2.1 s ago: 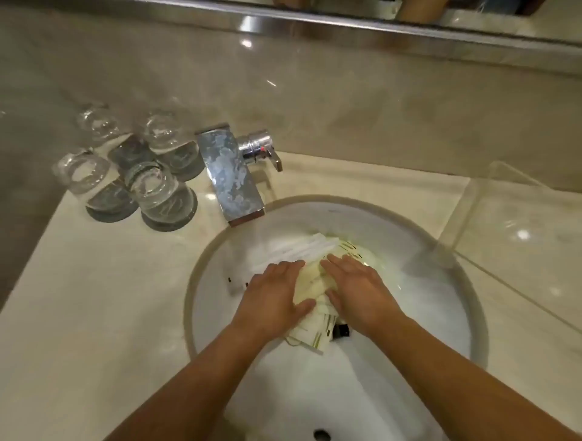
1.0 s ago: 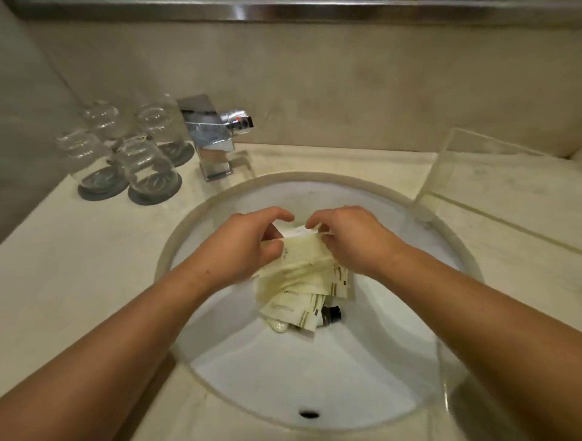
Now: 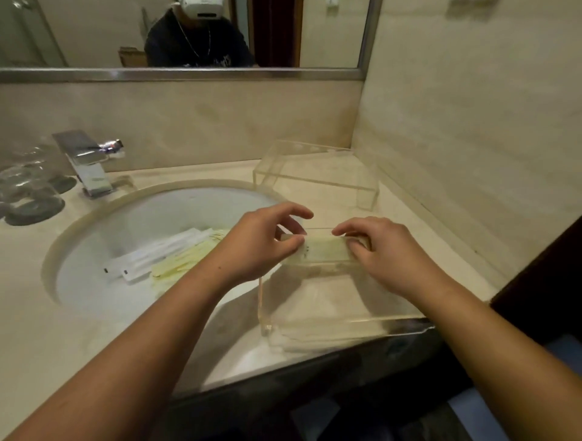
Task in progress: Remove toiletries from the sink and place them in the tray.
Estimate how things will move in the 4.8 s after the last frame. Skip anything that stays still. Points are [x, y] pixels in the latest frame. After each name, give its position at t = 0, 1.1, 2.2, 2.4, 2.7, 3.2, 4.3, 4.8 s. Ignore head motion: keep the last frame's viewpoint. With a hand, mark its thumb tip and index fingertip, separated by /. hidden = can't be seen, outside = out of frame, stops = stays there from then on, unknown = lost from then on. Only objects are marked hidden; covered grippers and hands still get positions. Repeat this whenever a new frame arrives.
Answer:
long pale yellow packets: [186, 259] [186, 259] [186, 259] [186, 259] [186, 259] [186, 259] [173, 245] [179, 210]
left hand: [302, 237]/[314, 217] [293, 259]/[302, 243] [258, 225]/[270, 215] [200, 220]/[212, 208] [167, 241]/[177, 227] [177, 272]/[178, 243] [156, 248]/[170, 237] [157, 223]/[169, 200]
right hand: [347, 240]/[332, 232] [340, 252]/[341, 240] [289, 232]/[294, 207] [227, 227]/[230, 205] [192, 235]/[193, 222] [196, 253]/[187, 244] [196, 246]/[178, 225] [214, 215]/[197, 167]

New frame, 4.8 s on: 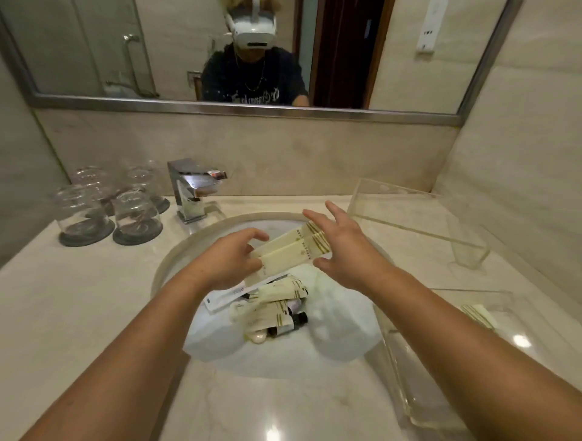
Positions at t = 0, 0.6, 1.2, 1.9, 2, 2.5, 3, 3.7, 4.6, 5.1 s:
long pale yellow packets: [286, 252] [396, 302] [456, 350] [462, 351] [460, 347] [456, 342] [452, 343] [458, 340] stops
left hand: [259, 260]/[270, 237] [357, 300]/[381, 288] [417, 338]/[440, 327] [440, 362]/[440, 339] [436, 357]/[436, 339] [426, 349]/[429, 338] [430, 346]/[428, 333] [277, 294]/[284, 279] [264, 335]/[266, 304] [263, 313]/[263, 308]
right hand: [317, 260]/[306, 209] [430, 317]/[420, 271] [490, 370]/[478, 327] [498, 372]/[501, 339] [494, 365]/[501, 339] [492, 356]/[508, 347] [501, 351]/[510, 335] [336, 295]/[334, 276] [296, 302]/[278, 280] [304, 295]/[285, 280]

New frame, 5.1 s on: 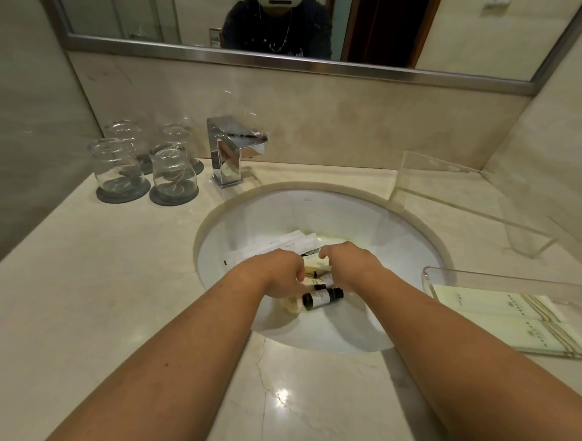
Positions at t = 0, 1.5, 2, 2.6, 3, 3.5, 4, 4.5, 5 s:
square cream sachet with gold stripes: hidden [510, 332] [514, 371] [523, 375] [525, 377] [508, 367] stops
square cream sachet with gold stripes: [316, 263] [577, 322] [558, 367] [551, 372] [554, 375] [567, 376] stops
left hand: [302, 285]/[300, 280] [498, 300]/[505, 290] [516, 343]/[514, 328] [525, 374]/[522, 347] [530, 368]/[526, 340] [439, 283]/[453, 265] [306, 248]/[318, 236] [294, 268]/[299, 250] [293, 274]/[299, 250]
right hand: [342, 270]/[322, 253] outside outside/[566, 335] [560, 372]/[556, 348] [566, 362]/[563, 341] [527, 310]/[519, 294] [365, 265]/[360, 253] [316, 269]/[301, 252] [320, 275]/[301, 254]

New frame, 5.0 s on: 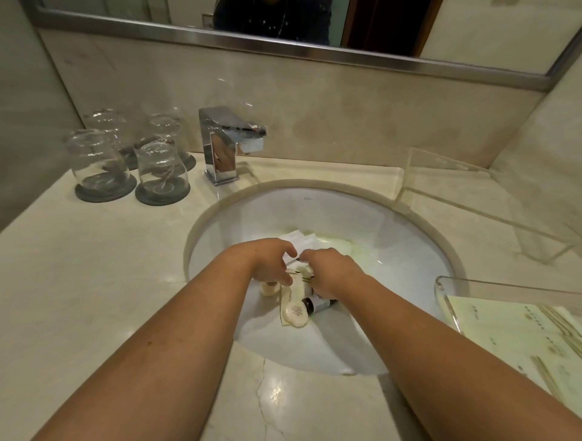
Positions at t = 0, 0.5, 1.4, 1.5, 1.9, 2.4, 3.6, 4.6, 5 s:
small cream sachet: [294, 289] [295, 288] [405, 267] [441, 274] [507, 286] [471, 279] outside outside outside
small cream sachet with gold logo: [302, 269] [313, 261] [445, 247] [483, 259] [569, 323] hidden hidden hidden hidden
left hand: [293, 280]/[298, 252] [294, 270]/[304, 252] [387, 234]/[413, 198] [420, 243]/[450, 204] [483, 257]/[495, 218] [440, 250]/[455, 215] outside outside outside
right hand: [322, 279]/[301, 257] [330, 264]/[310, 247] [504, 242]/[502, 209] [552, 257]/[559, 220] outside [554, 360]/[519, 316] outside outside outside

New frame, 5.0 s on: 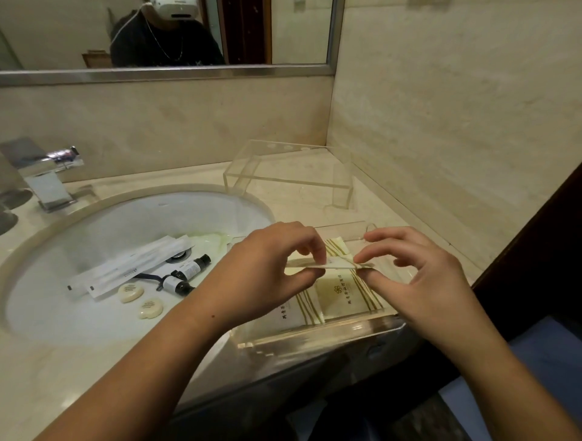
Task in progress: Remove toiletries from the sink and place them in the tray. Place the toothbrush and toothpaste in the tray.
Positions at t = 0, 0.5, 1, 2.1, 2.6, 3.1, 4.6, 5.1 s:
square cream sachet with gold stripes: [289, 312] [289, 312] [289, 312] [289, 312] [289, 312] [288, 303] [289, 302] [278, 305]
square cream sachet with gold stripes: [344, 293] [344, 293] [330, 303] [338, 292] stops
small cream sachet: [332, 264] [342, 288] hidden hidden hidden hidden hidden hidden
left hand: [325, 272]/[325, 260] [312, 311]/[311, 287] [307, 312]/[312, 280] [298, 311]/[312, 280] [300, 309]/[312, 282] [286, 313]/[310, 287] [298, 305]/[307, 276] [278, 286]/[285, 259]
right hand: [359, 274]/[357, 262] [377, 298]/[355, 294] [331, 298]/[323, 291] [328, 301]/[316, 274] [321, 300]/[311, 273] [326, 295]/[316, 268] [320, 285]/[316, 264] [301, 258]/[295, 241]

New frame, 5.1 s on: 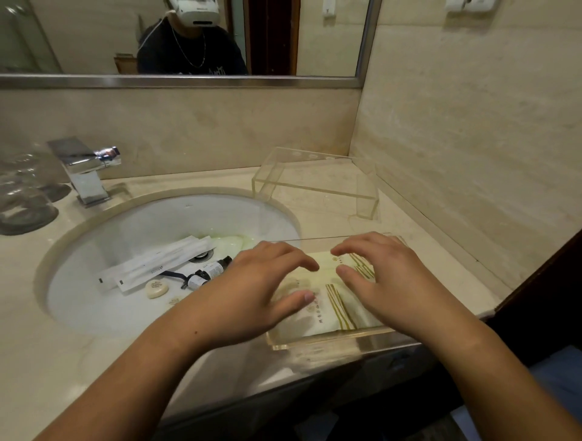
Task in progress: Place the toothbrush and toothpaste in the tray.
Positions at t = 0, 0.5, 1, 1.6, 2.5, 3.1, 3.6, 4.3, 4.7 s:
long white toothbrush packets: [156, 263] [156, 263] [156, 263] [148, 253] [131, 198] [226, 217] [328, 244] [336, 249] [333, 253]
left hand: [317, 292]/[323, 266] [174, 246]/[183, 225] [152, 268]/[154, 244] [143, 280]/[143, 260] [128, 224]/[135, 219] [186, 235]/[207, 222] [270, 268]/[265, 206] [296, 267]/[303, 236] [299, 264]/[305, 240]
right hand: [337, 266]/[330, 248] [204, 244]/[202, 226] [157, 260]/[155, 251] [171, 276]/[165, 270] [173, 219]/[194, 202] [278, 179]/[269, 206] [376, 230]/[375, 228] [379, 233]/[392, 216] [365, 258]/[365, 238]

